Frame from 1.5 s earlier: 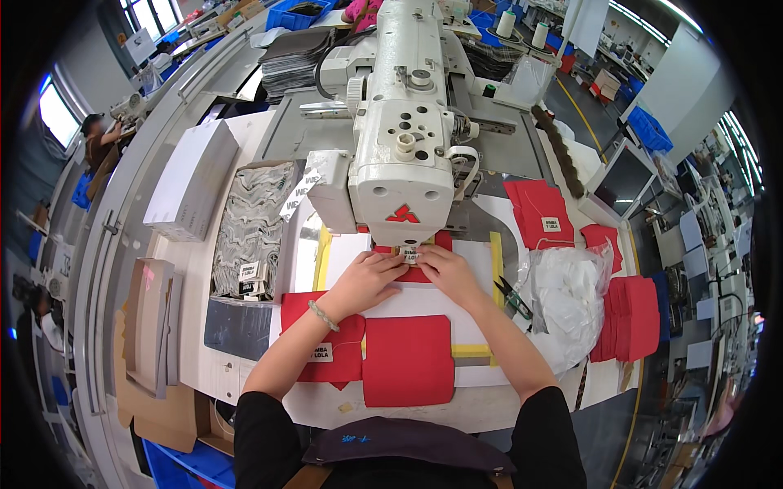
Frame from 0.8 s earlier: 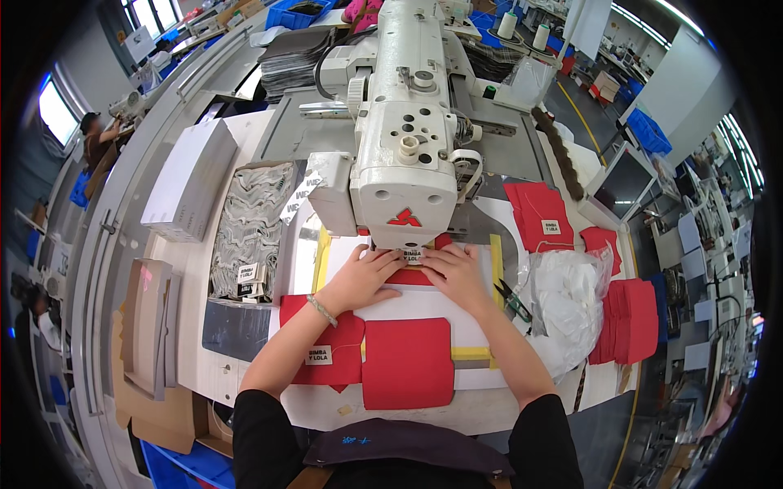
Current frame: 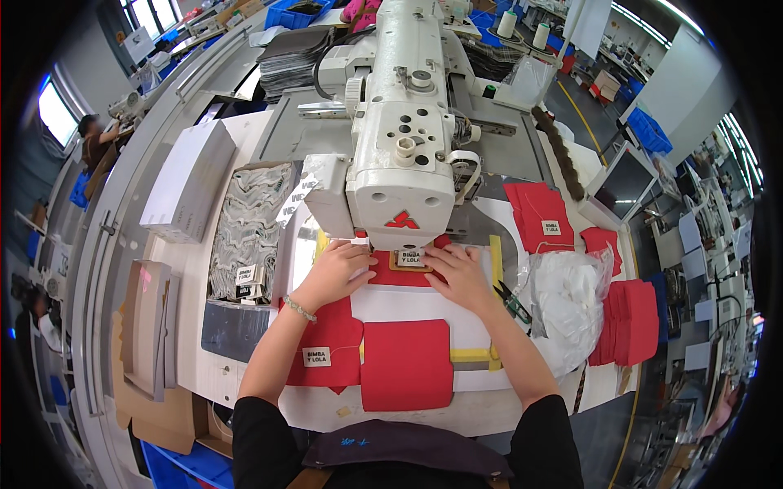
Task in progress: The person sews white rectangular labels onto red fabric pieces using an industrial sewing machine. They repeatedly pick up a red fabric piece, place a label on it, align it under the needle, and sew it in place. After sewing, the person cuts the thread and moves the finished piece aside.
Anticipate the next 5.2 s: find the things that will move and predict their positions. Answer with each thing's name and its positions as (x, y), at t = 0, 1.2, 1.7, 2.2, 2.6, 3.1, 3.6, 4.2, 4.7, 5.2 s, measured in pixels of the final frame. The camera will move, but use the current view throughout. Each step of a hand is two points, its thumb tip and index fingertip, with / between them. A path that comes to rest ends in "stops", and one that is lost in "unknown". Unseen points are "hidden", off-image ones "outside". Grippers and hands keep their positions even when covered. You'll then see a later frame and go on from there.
white printed label: (411, 258) (407, 258) (409, 257) (411, 257) (410, 257) (410, 259) hidden hidden (396, 256) (394, 255)
left hand: (373, 278)/(375, 264) (392, 286)/(388, 250) (397, 284)/(386, 244) (399, 284)/(386, 244) (399, 284)/(386, 247) (398, 282)/(389, 245) (391, 269)/(384, 246) (390, 267)/(383, 246) (374, 271)/(369, 248) (378, 276)/(385, 263)
right hand: (429, 276)/(426, 261) (420, 283)/(412, 262) (417, 283)/(408, 263) (418, 281)/(410, 263) (427, 281)/(415, 265) (427, 283)/(414, 266) (425, 272)/(413, 255) (427, 270)/(419, 255) (416, 286)/(406, 271) (412, 289)/(407, 276)

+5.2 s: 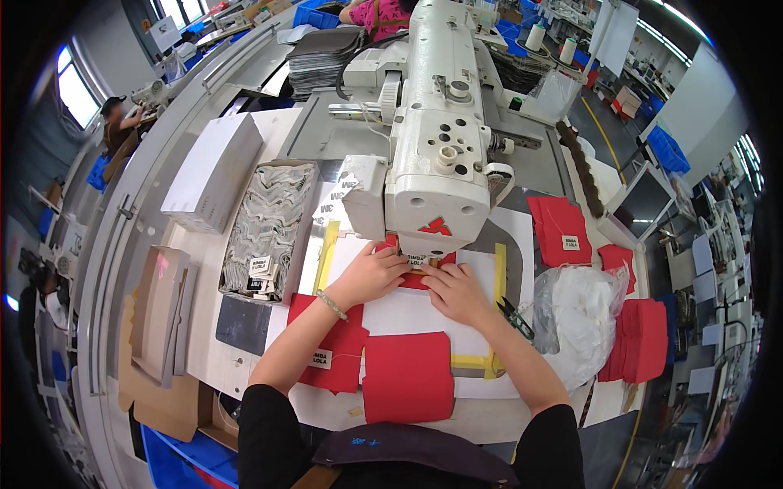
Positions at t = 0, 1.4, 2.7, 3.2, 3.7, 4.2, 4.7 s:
red fabric piece: (414, 274) (413, 277) (415, 265) (426, 272) (429, 277) (423, 293) (424, 292)
white printed label: (417, 260) hidden hidden (435, 268) (435, 268) (424, 306) (424, 306)
left hand: (399, 280)/(407, 268) (403, 276)/(414, 268) (388, 270)/(393, 255) (405, 290)/(407, 274) (399, 295)/(403, 290) (386, 333)/(398, 321) (385, 329)/(394, 321)
right hand: (431, 294)/(427, 282) (428, 290)/(426, 279) (443, 282)/(442, 273) (463, 288)/(465, 286) (466, 301)/(462, 297) (478, 324)/(488, 309) (525, 319)/(531, 313)

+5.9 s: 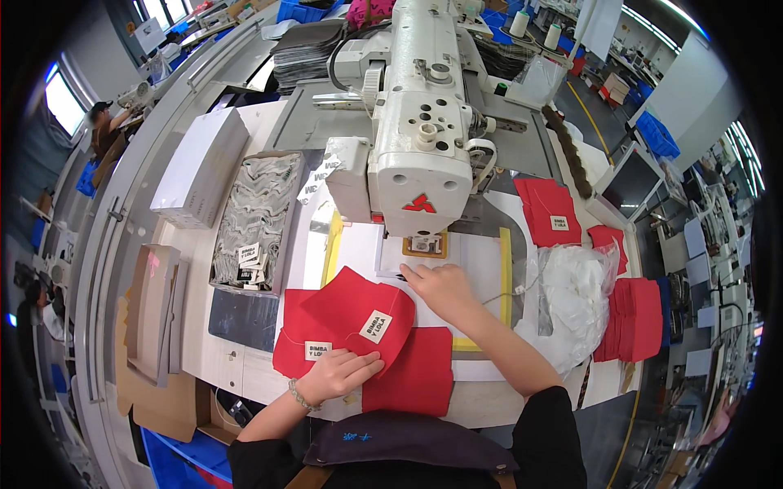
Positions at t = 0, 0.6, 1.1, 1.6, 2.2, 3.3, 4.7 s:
red fabric piece: (357, 318) (346, 287) (321, 327) stops
white printed label: (376, 325) (342, 338) (312, 349) stops
black and green thread snips: (407, 274) (458, 277) (461, 315) stops
thin white backing sheet: hidden hidden hidden (550, 316) (543, 303) (422, 266) (422, 260)
left hand: (363, 372)/(379, 361) (301, 296)/(307, 294) (262, 320)/(267, 327) (351, 316)/(346, 312) (404, 331)/(401, 318) (419, 309)/(431, 273) (430, 294)/(411, 245)
right hand: (417, 285)/(406, 268) (450, 283)/(454, 259) (458, 324)/(467, 297) (525, 336)/(530, 328) (535, 331)/(541, 328) (447, 276)/(443, 270) (435, 273)/(438, 256)

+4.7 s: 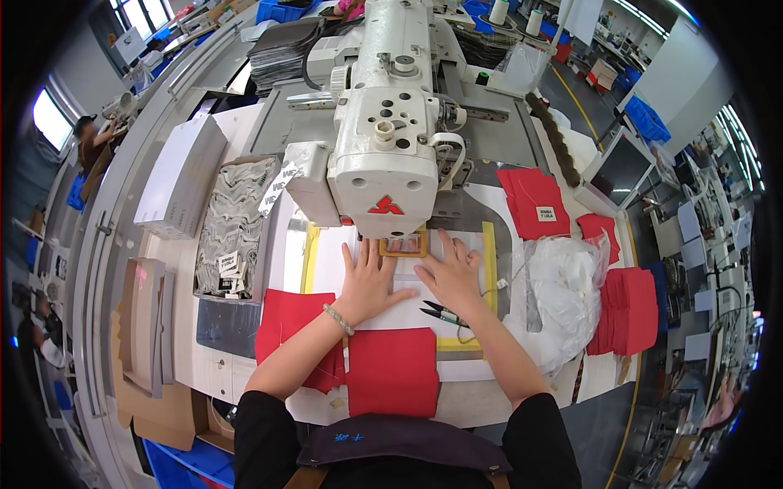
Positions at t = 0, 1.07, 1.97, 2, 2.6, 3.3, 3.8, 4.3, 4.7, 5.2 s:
black and green thread snips: (445, 314) (442, 313) (487, 316) stops
red fabric piece: (393, 373) (393, 373) (393, 373) (393, 373) (394, 374) (393, 372) (393, 380) (451, 297) (462, 288) (460, 280)
left hand: (413, 293)/(392, 244) (406, 303)/(397, 247) (406, 346)/(413, 333) (405, 346)/(413, 334) (413, 350)/(426, 334) (414, 353)/(418, 350) (413, 387)/(423, 381) (441, 354)/(457, 318) (425, 325)/(436, 304) (408, 302)/(416, 294)
right hand: (418, 271)/(420, 253) (435, 323)/(440, 301) (440, 373)/(437, 348) (439, 375)/(436, 349) (434, 385)/(434, 352) (438, 385)/(424, 362) (424, 398)/(399, 391) (472, 315)/(478, 270) (480, 304)/(490, 265) (475, 302)/(489, 255)

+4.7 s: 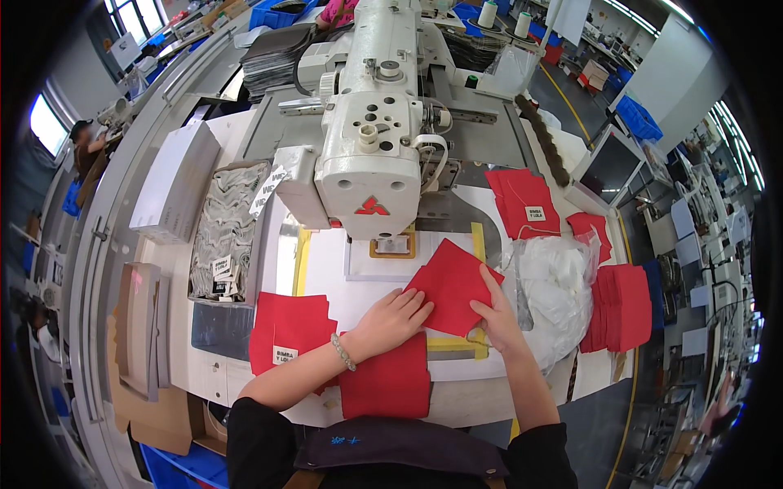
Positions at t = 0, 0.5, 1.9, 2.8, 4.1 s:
red fabric piece: (451, 289) (450, 280) (390, 253) stops
left hand: (416, 326)/(427, 304) (399, 303)/(407, 295) (362, 285)/(354, 265) (356, 284)/(350, 272) (357, 291)/(359, 273)
right hand: (470, 304)/(480, 266) (465, 302)/(478, 255) (423, 287)/(419, 272) (428, 289)/(434, 271) (428, 277)/(428, 259)

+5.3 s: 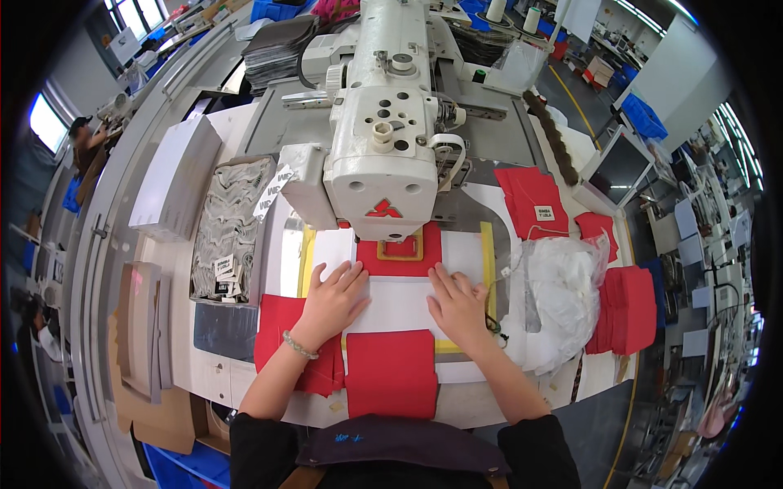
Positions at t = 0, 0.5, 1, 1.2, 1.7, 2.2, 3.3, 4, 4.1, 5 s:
white printed label: (224, 265) (216, 268) (208, 271) (207, 274) (384, 318) (393, 247) (398, 248) (401, 248) (402, 248) (396, 247)
left hand: (364, 300)/(364, 273) (269, 258)/(266, 240) (218, 265)/(215, 258) (225, 259)/(224, 256) (376, 322)/(376, 319) (395, 294)/(402, 271) (403, 290)/(394, 254) (407, 290)/(399, 252) (410, 291)/(403, 253) (382, 274)/(374, 238)
right hand: (431, 298)/(433, 273) (436, 301)/(437, 272) (436, 301)/(439, 273) (434, 300)/(437, 275) (391, 323)/(386, 312) (407, 256)/(404, 248) (408, 255)/(406, 249) (420, 264)/(415, 252) (420, 266)/(414, 253) (397, 268)/(393, 253)

